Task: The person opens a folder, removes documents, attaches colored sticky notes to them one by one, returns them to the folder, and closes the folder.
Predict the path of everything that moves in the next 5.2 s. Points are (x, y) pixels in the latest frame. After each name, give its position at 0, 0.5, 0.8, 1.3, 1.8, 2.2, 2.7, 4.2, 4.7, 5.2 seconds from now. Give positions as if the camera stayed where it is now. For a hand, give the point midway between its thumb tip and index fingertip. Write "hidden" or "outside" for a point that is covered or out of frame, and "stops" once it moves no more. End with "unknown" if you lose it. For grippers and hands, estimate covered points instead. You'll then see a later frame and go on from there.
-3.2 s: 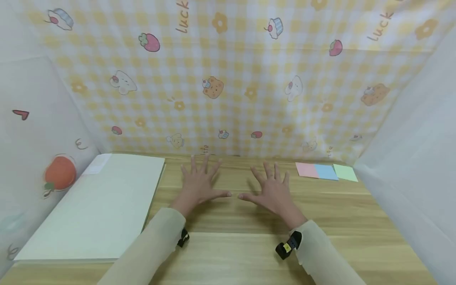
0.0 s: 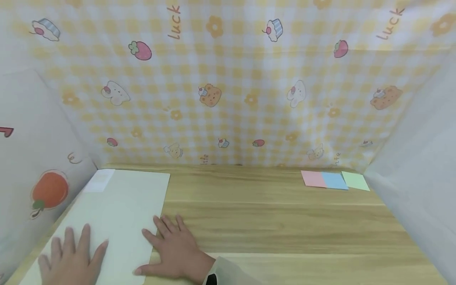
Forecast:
pale cream folder: (107, 224) (122, 223) (133, 222) (149, 221) (168, 220) (182, 219) (204, 217) (229, 210) (231, 211) (232, 207)
right hand: (133, 251) (146, 253) (155, 254) (171, 256) (190, 255) (204, 254) (228, 250) (258, 220) (272, 206) (271, 208)

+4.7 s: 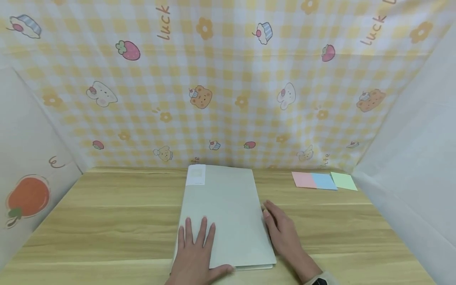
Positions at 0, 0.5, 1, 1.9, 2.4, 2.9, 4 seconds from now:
pale cream folder: (222, 214) (224, 210) (220, 205) (196, 209) (179, 212) (178, 213) (175, 217)
left hand: (221, 249) (218, 244) (206, 236) unknown
right hand: (263, 208) (263, 209) (247, 226) stops

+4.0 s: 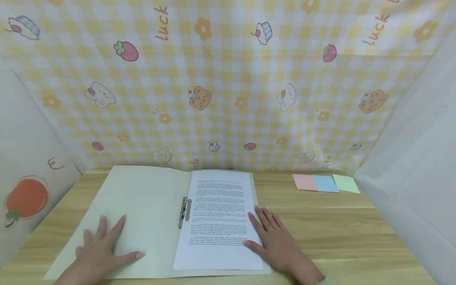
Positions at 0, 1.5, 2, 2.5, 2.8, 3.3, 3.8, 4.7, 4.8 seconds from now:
left hand: (126, 233) (167, 228) (175, 237) (175, 240) (175, 241) (176, 240) (167, 232) (173, 196) (174, 194)

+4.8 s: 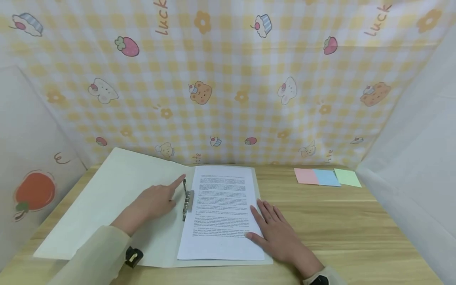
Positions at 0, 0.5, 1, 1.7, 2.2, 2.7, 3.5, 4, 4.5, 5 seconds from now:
pale cream folder: (175, 211) (175, 211) (175, 211) (175, 211) (175, 211) (175, 211) (175, 211) (175, 211) (170, 210) (155, 211)
stack of printed documents: (222, 209) (222, 209) (222, 209) (222, 209) (222, 209) (222, 209) (220, 209) (229, 209) (237, 209) (240, 209)
left hand: (176, 188) (181, 185) (184, 186) (178, 200) (177, 240) (177, 252) (176, 251) (173, 253) (171, 253) (153, 256)

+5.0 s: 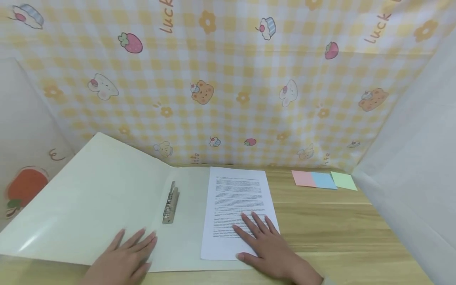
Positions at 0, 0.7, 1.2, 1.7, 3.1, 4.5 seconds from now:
pale cream folder: (155, 211) (147, 212) (142, 210) (120, 207) (95, 201) (96, 201)
stack of printed documents: (239, 210) hidden hidden (239, 210) (240, 213) (234, 225)
left hand: (151, 257) (178, 253) (172, 250) (148, 245) (114, 235) (215, 200)

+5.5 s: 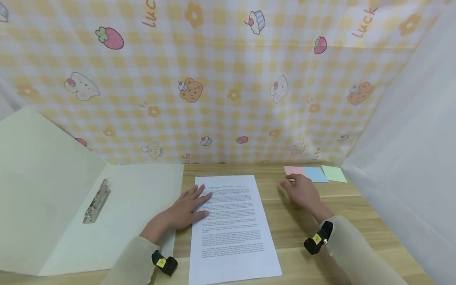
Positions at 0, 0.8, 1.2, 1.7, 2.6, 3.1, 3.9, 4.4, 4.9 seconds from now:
pink sticky note pad: (295, 172) (290, 179) (288, 181) (288, 182) (287, 187) (281, 189) (244, 202) (228, 210) (224, 206)
right hand: (281, 181) (282, 190) (290, 180) (291, 187) (288, 188) (283, 184) (243, 196) (227, 210) (221, 221)

